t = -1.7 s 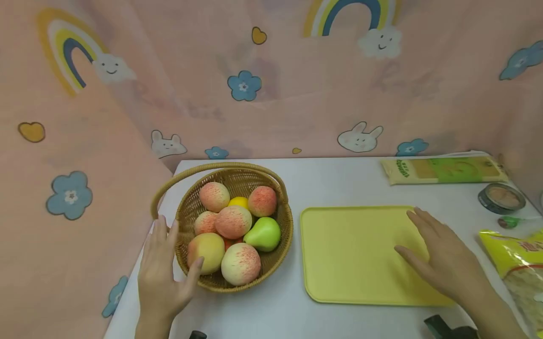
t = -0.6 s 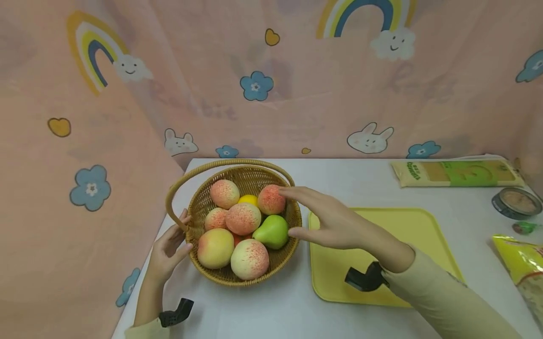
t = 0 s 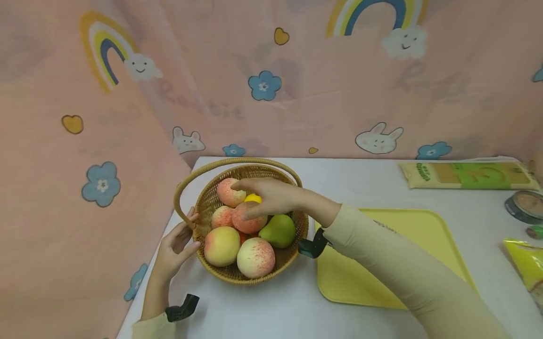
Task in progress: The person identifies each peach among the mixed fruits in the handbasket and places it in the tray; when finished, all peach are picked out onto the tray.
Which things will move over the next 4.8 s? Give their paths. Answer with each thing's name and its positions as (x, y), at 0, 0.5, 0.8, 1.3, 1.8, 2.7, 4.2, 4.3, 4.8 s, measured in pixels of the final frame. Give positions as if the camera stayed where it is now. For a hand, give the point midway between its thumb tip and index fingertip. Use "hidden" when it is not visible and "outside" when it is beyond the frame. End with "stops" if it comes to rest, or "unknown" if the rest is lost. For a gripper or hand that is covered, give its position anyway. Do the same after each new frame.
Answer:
pink speckled peach: (248, 218) (247, 218) (246, 218) (240, 215) (256, 217) (338, 208) (333, 218) stops
right hand: (245, 202) (248, 213) (251, 214) (246, 212) (261, 216) (346, 206) (352, 205) (352, 204) (327, 213)

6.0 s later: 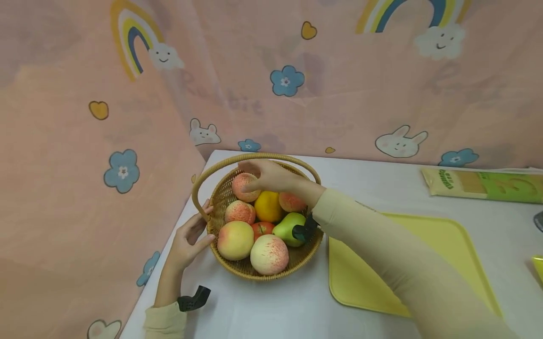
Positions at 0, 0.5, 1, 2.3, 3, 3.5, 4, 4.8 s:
pink speckled peach: (246, 186) (245, 186) (245, 186) (237, 188) (324, 217) (387, 222) (404, 222) (403, 223)
right hand: (248, 176) (250, 179) (252, 181) (247, 186) (332, 217) (398, 226) (412, 223) (412, 224)

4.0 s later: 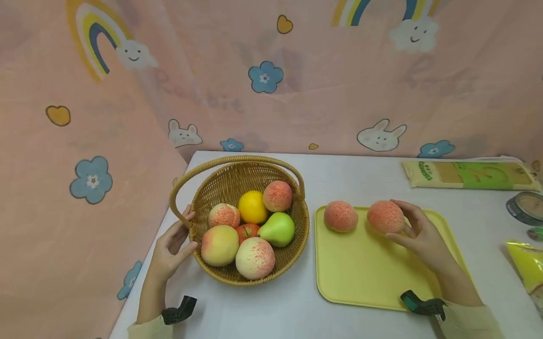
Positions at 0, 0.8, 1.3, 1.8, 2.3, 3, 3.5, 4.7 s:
right hand: (395, 217) (395, 217) (398, 213) (374, 219) (323, 220) (249, 197) (224, 220) (223, 239)

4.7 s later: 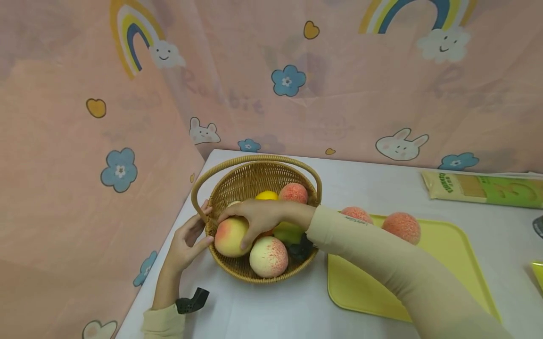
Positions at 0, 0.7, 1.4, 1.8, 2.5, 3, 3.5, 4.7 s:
large yellow peach with red blush: (232, 236) (245, 218) (351, 218) (416, 227) (453, 234) (448, 236) stops
right hand: (237, 235) (254, 215) (365, 216) (433, 228) (466, 232) (463, 233) (469, 234) (347, 219)

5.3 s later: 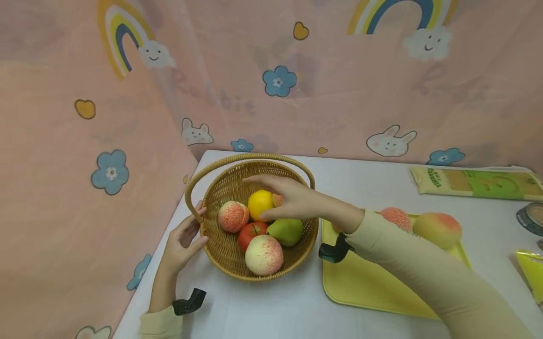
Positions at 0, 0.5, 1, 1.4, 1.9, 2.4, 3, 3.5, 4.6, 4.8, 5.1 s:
pink speckled peach: (233, 216) (233, 216) (233, 216) (232, 216) (231, 218) (232, 218) (232, 218) (231, 215) (253, 214) (277, 219) (320, 227)
right hand: (259, 198) (242, 206) (236, 208) (235, 213) (235, 217) (236, 217) (235, 217) (235, 215) (259, 211) (285, 217) (329, 226)

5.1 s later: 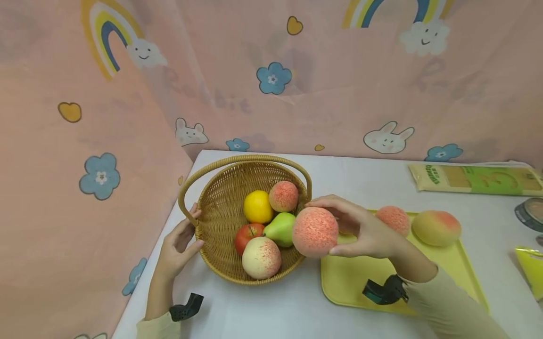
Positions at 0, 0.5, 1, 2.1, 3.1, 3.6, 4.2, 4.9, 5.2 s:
pink speckled peach: (315, 232) (362, 250) (356, 262) (349, 269) (349, 269) (349, 269) (349, 269) hidden hidden
right hand: (326, 228) (373, 246) (364, 254) (372, 251) (311, 242) (280, 249) (272, 255) (267, 258) (265, 255)

